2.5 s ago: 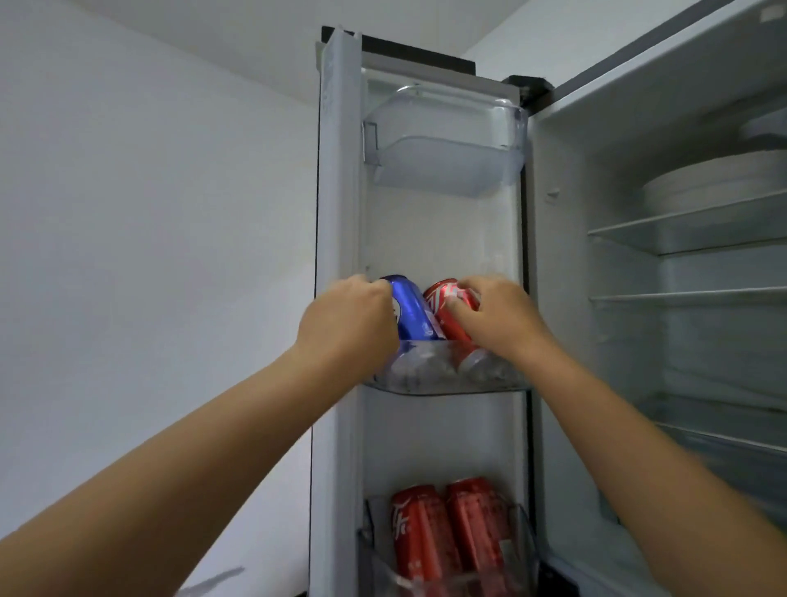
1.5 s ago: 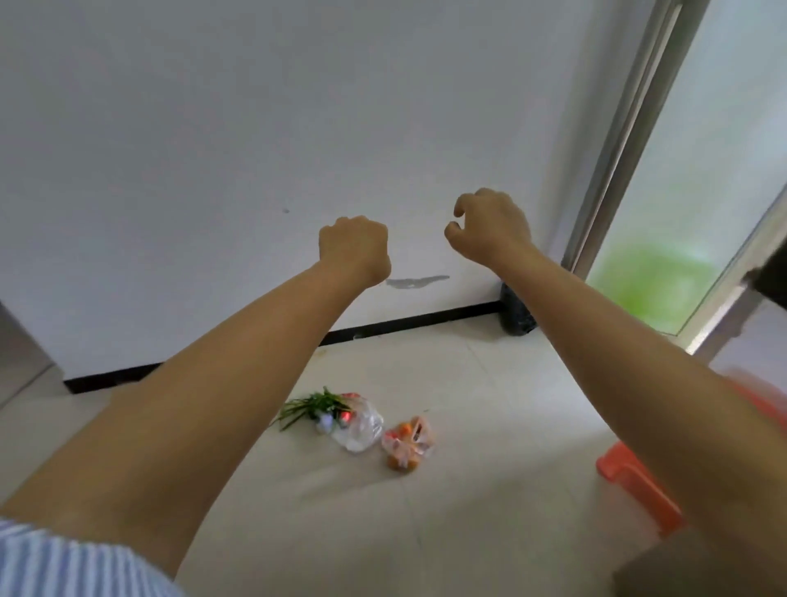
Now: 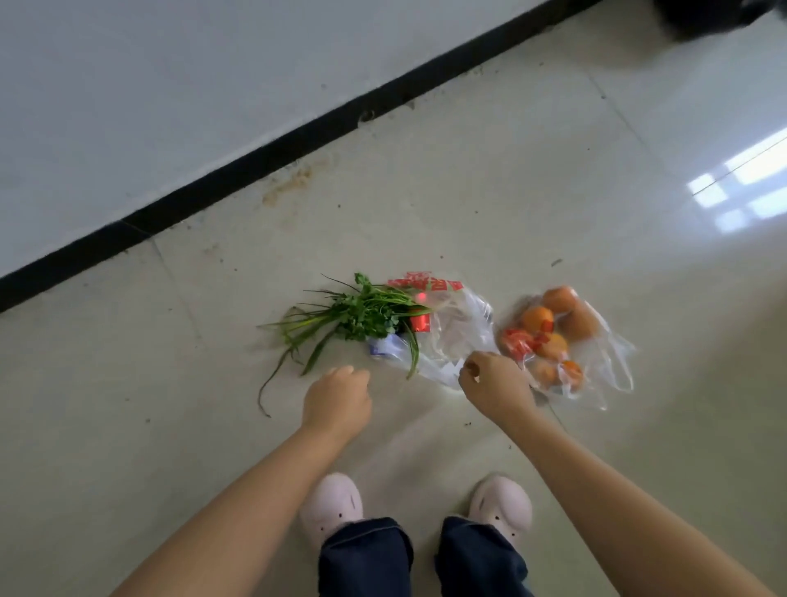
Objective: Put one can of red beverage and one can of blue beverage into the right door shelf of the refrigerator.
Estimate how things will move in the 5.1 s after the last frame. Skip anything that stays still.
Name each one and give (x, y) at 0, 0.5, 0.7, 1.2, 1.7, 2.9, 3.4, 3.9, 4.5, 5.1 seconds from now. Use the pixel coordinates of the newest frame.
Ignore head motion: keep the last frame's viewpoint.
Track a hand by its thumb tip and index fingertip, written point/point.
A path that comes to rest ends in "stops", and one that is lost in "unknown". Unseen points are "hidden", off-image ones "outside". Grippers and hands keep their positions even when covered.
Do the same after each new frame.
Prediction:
red soda can: (421, 315) (421, 315) (421, 315) (421, 315) (421, 315) (412, 322) (415, 349) (338, 374) (327, 384) (327, 384)
clear plastic bag with red print: (445, 330) (461, 335) (462, 333) (454, 332) (456, 331) (449, 339) (440, 335) (440, 335) (434, 337) (425, 345)
left hand: (358, 383)/(359, 381) (382, 337)/(379, 315) (391, 324)/(386, 292) (391, 311)/(392, 282) (376, 350)/(393, 338) (382, 337)/(386, 326) (389, 340)/(392, 319) (344, 380)/(343, 347) (344, 381)/(331, 338) (353, 344)/(368, 334)
right hand: (464, 368)/(465, 366) (410, 347)/(415, 334) (427, 347)/(423, 336) (436, 331)/(424, 318) (432, 334)/(435, 315) (398, 330)/(408, 332) (424, 359)/(427, 343) (395, 330)/(398, 337) (378, 343)/(385, 343) (383, 337)/(396, 330)

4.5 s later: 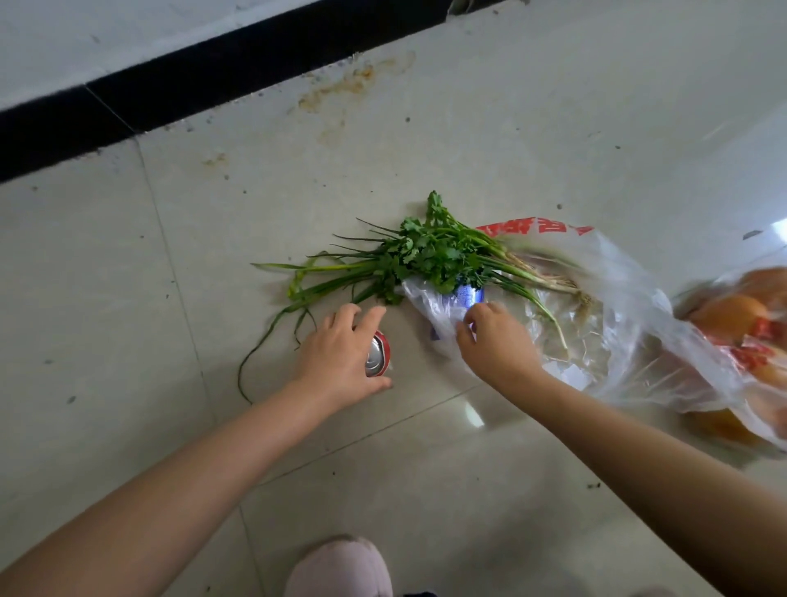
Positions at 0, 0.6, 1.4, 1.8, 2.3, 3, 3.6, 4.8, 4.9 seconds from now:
red soda can: (376, 353) (376, 353) (376, 353) (376, 353) (373, 364) (617, 386) hidden hidden hidden
blue soda can: (457, 310) (465, 314) (515, 279) (535, 292) (468, 377) (665, 386) hidden hidden hidden
clear plastic bag with red print: (559, 320) (549, 331) (508, 334) (535, 325) stops
left hand: (397, 374)/(382, 296) (423, 308)/(448, 299) (384, 337)/(386, 328) (540, 320)/(508, 286) (379, 408)/(382, 337) (564, 452)/(571, 308) unknown
right hand: (463, 316)/(471, 321) (471, 308)/(488, 304) (518, 285)/(538, 275) (553, 361)/(532, 271) (467, 409)/(464, 340) (688, 442)/(670, 293) unknown

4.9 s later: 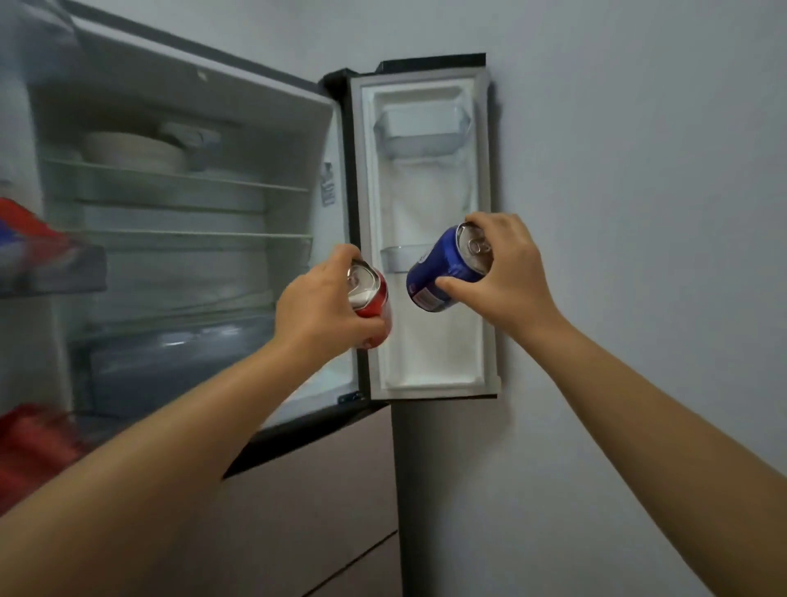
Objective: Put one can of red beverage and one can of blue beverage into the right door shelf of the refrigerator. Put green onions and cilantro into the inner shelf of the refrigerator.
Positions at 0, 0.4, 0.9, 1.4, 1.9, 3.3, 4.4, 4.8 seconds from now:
red soda can: (370, 298) (401, 191) (414, 232) (411, 247) (419, 241) hidden hidden hidden
blue soda can: (448, 267) (449, 194) (449, 226) (446, 243) (445, 236) hidden hidden hidden
left hand: (383, 320)/(362, 259) (415, 196)/(389, 157) (423, 202)/(409, 204) (422, 216)/(404, 229) (414, 226)/(408, 219) unknown
right hand: (439, 280)/(460, 221) (443, 188)/(456, 155) (433, 209)/(435, 206) (429, 213)/(442, 227) (447, 223)/(457, 227) unknown

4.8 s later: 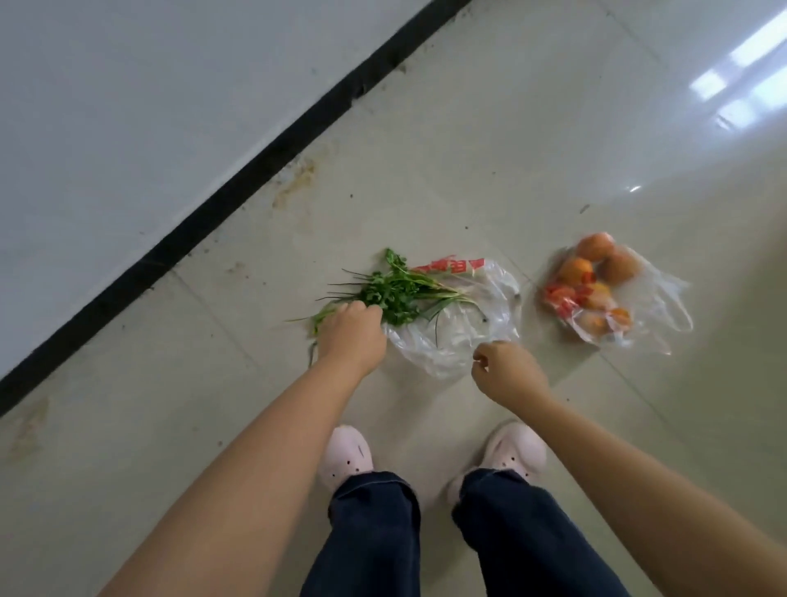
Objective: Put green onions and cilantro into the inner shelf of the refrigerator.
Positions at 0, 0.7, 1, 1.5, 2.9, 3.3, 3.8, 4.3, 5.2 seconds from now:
bunch of cilantro and thin green onions: (391, 293) (406, 295) (406, 296) (398, 296) (400, 301) (400, 304) (363, 313) (543, 318) hidden
left hand: (370, 321)/(369, 316) (401, 290)/(400, 272) (399, 291)/(397, 274) (408, 290)/(408, 283) (428, 318)/(418, 286) (416, 301)/(410, 299) (384, 301)/(377, 296) (607, 223)/(632, 219) unknown
right hand: (479, 360)/(476, 359) (441, 286)/(439, 278) (431, 285)/(429, 274) (437, 283)/(433, 267) (443, 297)/(439, 287) (459, 306)/(457, 274) (506, 285)/(495, 269) (740, 273)/(728, 250) unknown

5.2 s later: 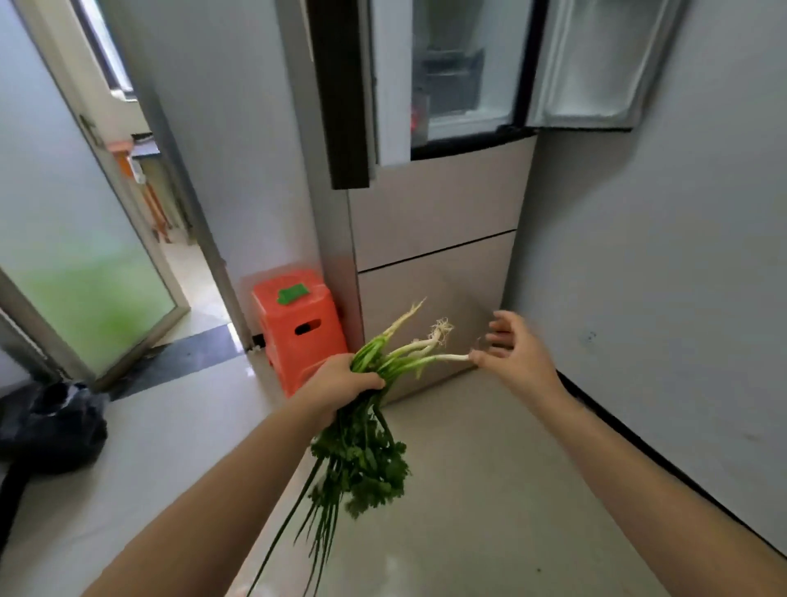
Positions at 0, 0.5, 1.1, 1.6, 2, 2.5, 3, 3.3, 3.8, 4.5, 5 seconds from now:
bunch of cilantro and thin green onions: (360, 425) (495, 235) (485, 38) outside outside (373, 19) (394, 37) (395, 48) (389, 49) (395, 43) (395, 43)
clear plastic crisper drawer: (449, 82) (449, 82) (449, 82) (449, 82) (449, 82) (449, 82) (449, 82) (449, 82) (449, 82) (441, 64) (459, 81)
left hand: (386, 382)/(383, 382) (518, 215)/(520, 211) (477, 4)/(467, 6) outside outside (390, 14)/(381, 8) (409, 22)/(403, 15) (401, 50)/(392, 26) (372, 50)/(375, 41) (410, 64)/(397, 65) (430, 95)/(434, 69)
right hand: (465, 354)/(480, 321) (559, 217)/(557, 210) (562, 21)/(555, 17) outside outside (402, 23)/(408, 27) (428, 49)/(416, 47) (424, 43)/(420, 36) (414, 49)/(406, 41) (441, 80)/(437, 64) (471, 82)/(466, 64)

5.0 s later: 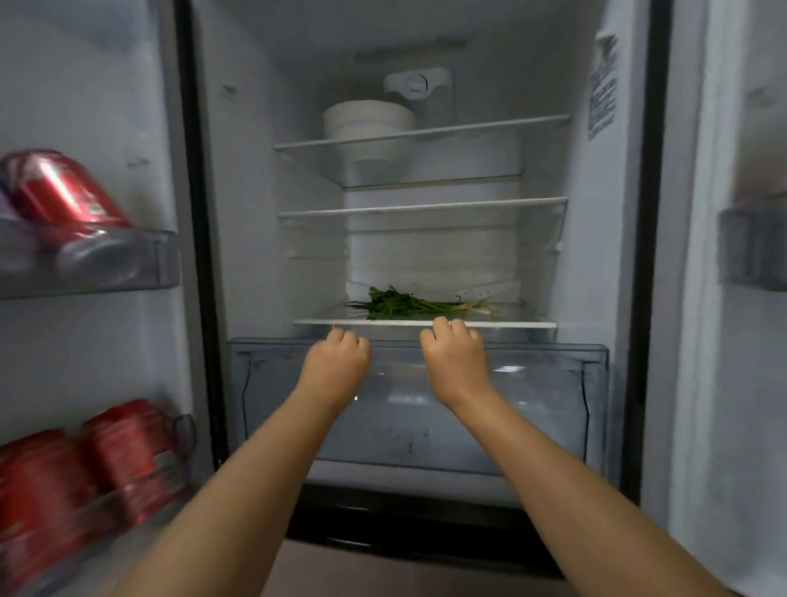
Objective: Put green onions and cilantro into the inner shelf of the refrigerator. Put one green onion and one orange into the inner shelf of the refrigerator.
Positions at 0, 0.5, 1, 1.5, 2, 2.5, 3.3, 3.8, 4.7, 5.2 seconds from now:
left hand: (328, 425)/(347, 380) (221, 505)/(240, 464) unknown
right hand: (455, 406)/(435, 375) (418, 397)/(423, 349) outside unknown

